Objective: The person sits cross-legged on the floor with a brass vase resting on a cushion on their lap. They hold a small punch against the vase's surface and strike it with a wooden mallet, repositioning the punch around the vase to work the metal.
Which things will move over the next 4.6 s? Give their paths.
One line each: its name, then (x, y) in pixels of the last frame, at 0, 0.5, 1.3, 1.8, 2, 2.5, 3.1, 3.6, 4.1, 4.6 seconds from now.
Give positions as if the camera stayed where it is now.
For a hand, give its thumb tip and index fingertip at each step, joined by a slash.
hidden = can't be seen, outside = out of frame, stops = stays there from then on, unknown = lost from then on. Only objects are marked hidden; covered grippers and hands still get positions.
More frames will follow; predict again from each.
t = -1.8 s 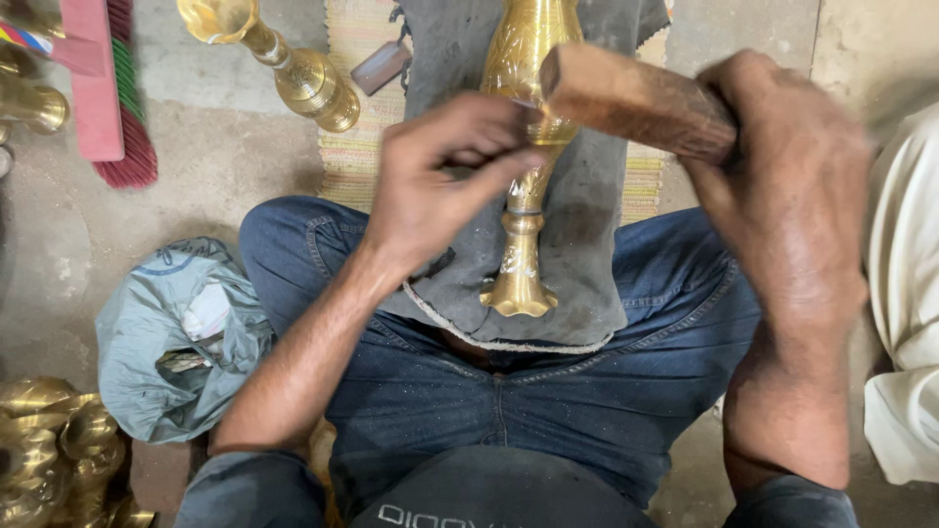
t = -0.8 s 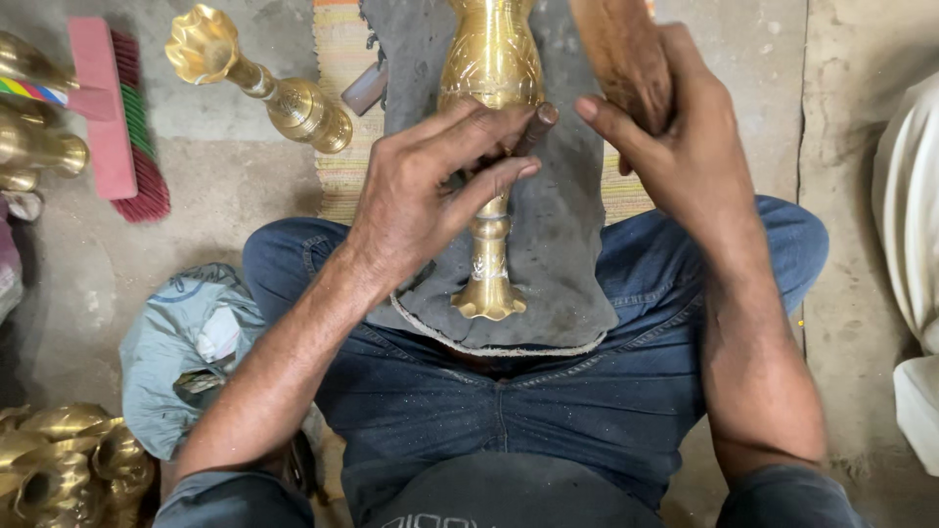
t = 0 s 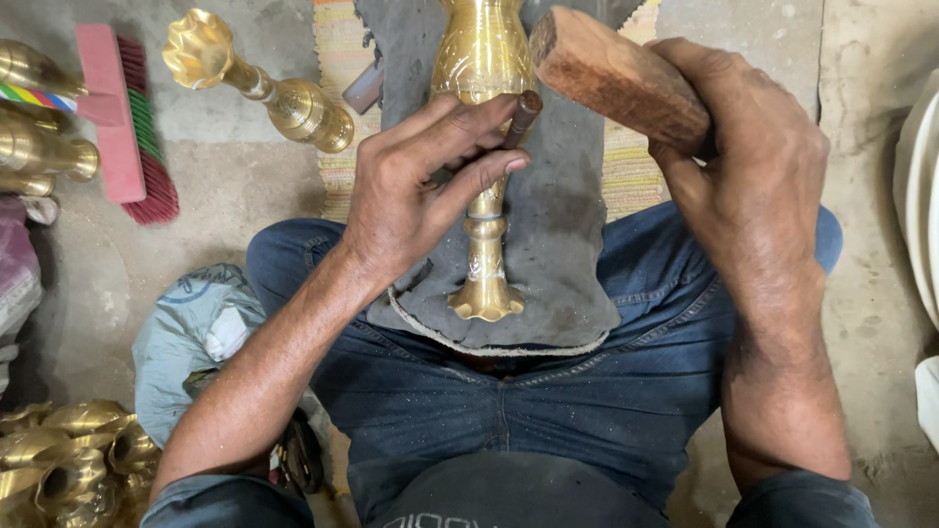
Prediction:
wooden block mallet: (628, 82) (624, 102) (633, 97) (640, 90) (635, 96) (663, 78) (640, 86) (637, 80) (651, 67) (626, 90)
right hand: (660, 130)/(666, 62) (671, 133)/(695, 94) (665, 136)/(689, 93) (657, 122)/(690, 95) (671, 144)/(689, 91) (664, 118)/(701, 89) (674, 124)/(704, 87) (677, 127)/(702, 87) (681, 112)/(713, 74) (675, 116)/(712, 83)

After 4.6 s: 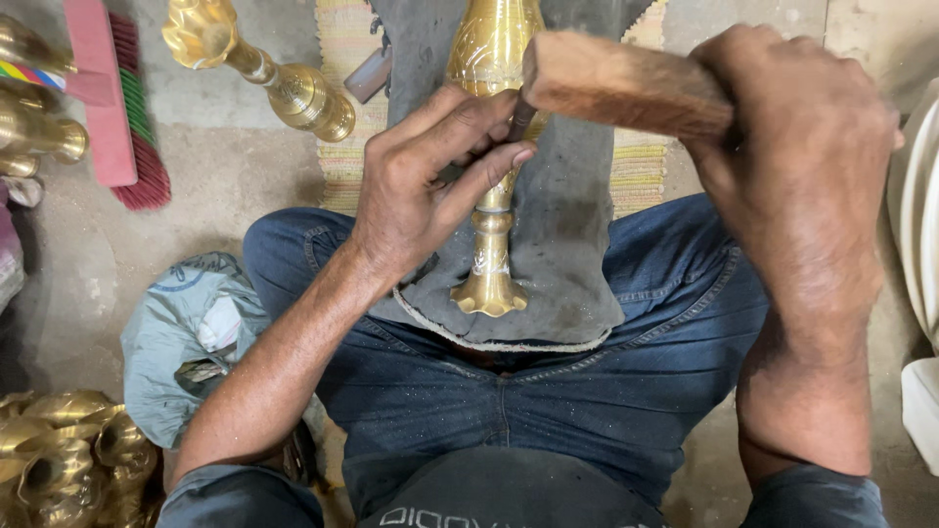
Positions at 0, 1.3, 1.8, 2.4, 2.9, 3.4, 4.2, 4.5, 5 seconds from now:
small metal punch: (518, 122) (516, 123) (513, 117) (506, 121) (503, 122) (387, 191) (431, 189) (433, 181) (482, 114)
wooden block mallet: (634, 88) (631, 90) (645, 75) (630, 86) (655, 39) (551, 30) (532, 17) (545, 20) (625, 4)
left hand: (520, 161)/(515, 104) (518, 160)/(511, 104) (516, 159)/(508, 108) (515, 161)/(503, 112) (511, 163)/(500, 118) (401, 195)/(384, 167) (445, 192)/(428, 162) (451, 188)/(430, 154) (504, 137)/(482, 89)
right hand: (681, 116)/(721, 84) (687, 126)/(715, 90) (674, 117)/(708, 93) (690, 130)/(715, 97) (654, 95)/(696, 51) (528, 129)/outside (497, 103)/outside (502, 106)/outside (607, 63)/outside

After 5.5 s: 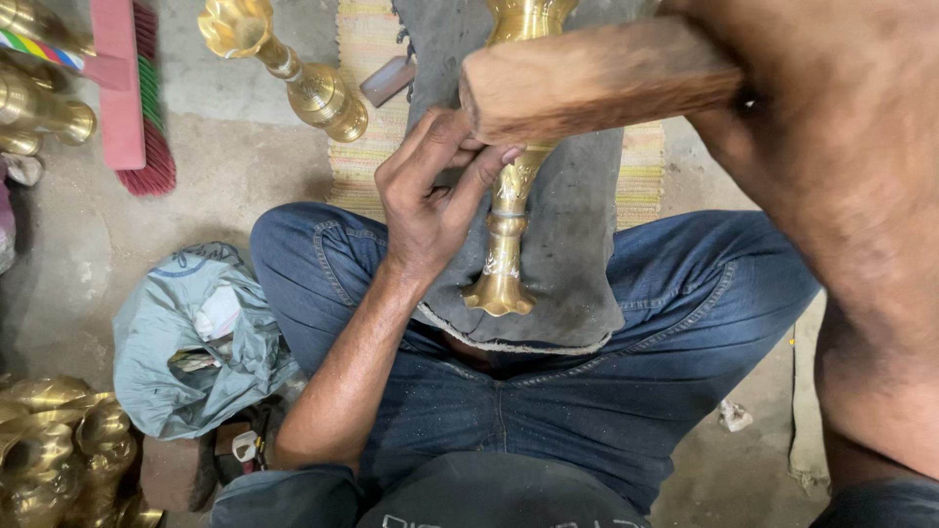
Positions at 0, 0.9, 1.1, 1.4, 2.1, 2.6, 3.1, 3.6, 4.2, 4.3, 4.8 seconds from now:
small metal punch: (497, 123) (504, 122) (504, 119) (506, 126) (494, 140) (506, 118) (500, 138) (503, 135) (499, 144) stops
wooden block mallet: (609, 81) (619, 57) (615, 57) (657, 37) (608, 83) (626, 49) (618, 75) (611, 79) (599, 81) (602, 62) (590, 82)
left hand: (511, 150)/(495, 118) (518, 148)/(508, 100) (518, 146)/(508, 98) (520, 158)/(509, 109) (521, 152)/(506, 117) (520, 154)/(510, 109) (519, 164)/(507, 125) (520, 154)/(505, 111) (519, 165)/(501, 124) (517, 166)/(500, 127) (512, 158)/(491, 115)
right hand: (701, 83)/(700, 38) (713, 105)/(713, 56) (707, 98)/(714, 46) (677, 83)/(701, 26) (729, 96)/(723, 60) (712, 99)/(706, 62) (707, 110)/(721, 69) (730, 107)/(724, 72) (690, 98)/(708, 29) (687, 96)/(705, 33) (680, 90)/(689, 43)

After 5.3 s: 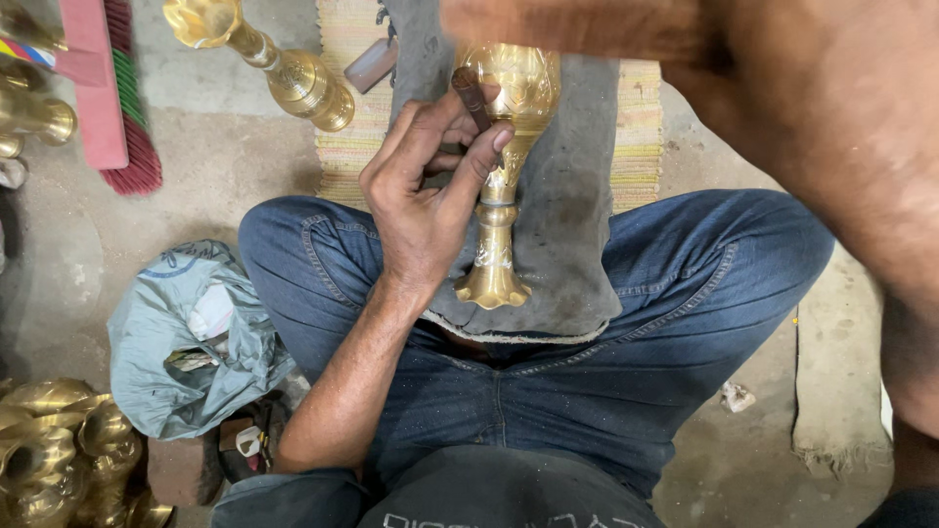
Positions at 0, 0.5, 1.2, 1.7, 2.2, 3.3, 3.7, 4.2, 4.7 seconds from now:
small metal punch: (475, 104) (481, 115) (484, 122) (481, 126) (483, 136) hidden hidden (394, 131) (436, 132)
wooden block mallet: (590, 25) (578, 37) (584, 48) (582, 43) (576, 76) (571, 72) (573, 90) (604, 32) (547, 21)
left hand: (501, 139)/(477, 93) (503, 141)/(480, 97) (506, 147)/(484, 104) (504, 157)/(486, 114) (499, 150)/(478, 112) (502, 152)/(479, 124) (503, 156)/(482, 122) (421, 140)/(397, 114) (459, 140)/(442, 105)
right hand: (670, 69)/(717, 50) (663, 63)/(707, 27) (673, 76)/(699, 16) (663, 87)/(690, 18) (662, 79)/(699, 32) (671, 91)/(673, 29) (687, 98)/(682, 47) (590, 104)/(631, 13) (497, 93)/outside

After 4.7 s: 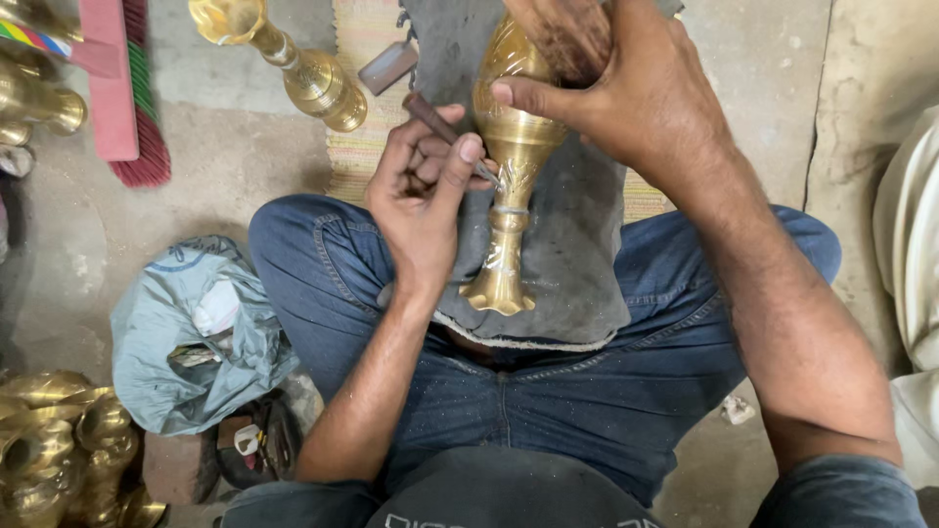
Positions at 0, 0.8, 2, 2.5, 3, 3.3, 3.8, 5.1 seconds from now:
small metal punch: (449, 136) (488, 148) (488, 144) (490, 148) (492, 153) hidden hidden (467, 139)
wooden block mallet: (563, 32) hidden (563, 65) (569, 98) (564, 84) (570, 110) (565, 106) (577, 21)
left hand: (471, 146)/(455, 110) (507, 165)/(480, 144) (514, 169)/(493, 135) (510, 166)/(484, 134) (511, 169)/(488, 144) (511, 170)/(489, 159) (514, 175)/(490, 159) (487, 165)/(474, 130)

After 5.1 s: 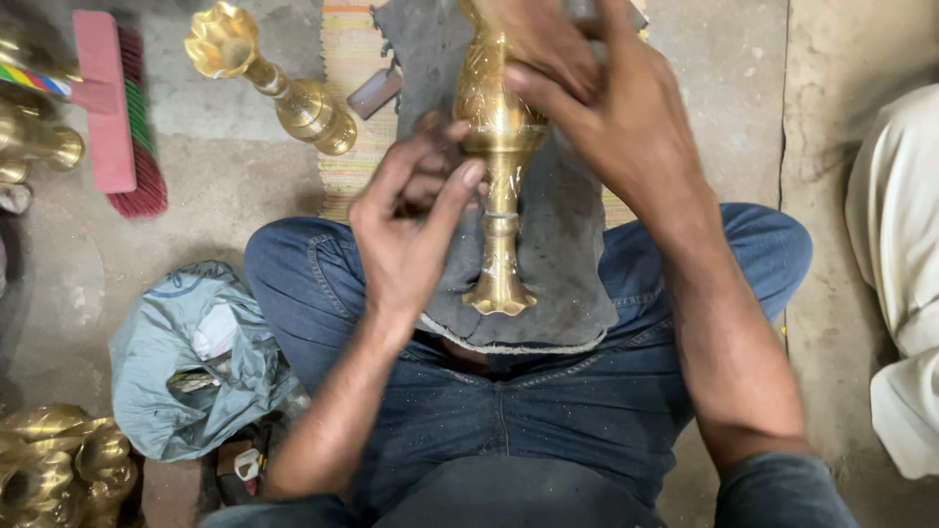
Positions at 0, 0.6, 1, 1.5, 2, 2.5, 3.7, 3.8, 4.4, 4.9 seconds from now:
small metal punch: (453, 155) (524, 119) (525, 128) (540, 110) (537, 121) (550, 116) (559, 120) (564, 118) (558, 133) (562, 132)
wooden block mallet: (550, 41) (632, 93) (634, 114) (698, 80) (642, 105) (688, 103) (660, 129) (716, 116) (683, 144) (715, 126)
left hand: (474, 179)/(460, 146) (525, 157)/(519, 104) (530, 157)/(524, 107) (535, 153)/(533, 94) (539, 157)/(540, 99) (541, 161)/(547, 103) (551, 160)/(554, 114) (553, 161)/(555, 113) (548, 174)/(556, 122) (546, 176)/(553, 127)
right hand: (508, 87)/(568, 2) (660, 153)/(683, 94) (692, 141)/(723, 117) (710, 141)/(734, 113) (695, 150)/(732, 130) (690, 141)/(733, 122) (699, 179)/(728, 157) (699, 177)/(733, 153) (698, 171)/(739, 159) (710, 177)/(738, 159)

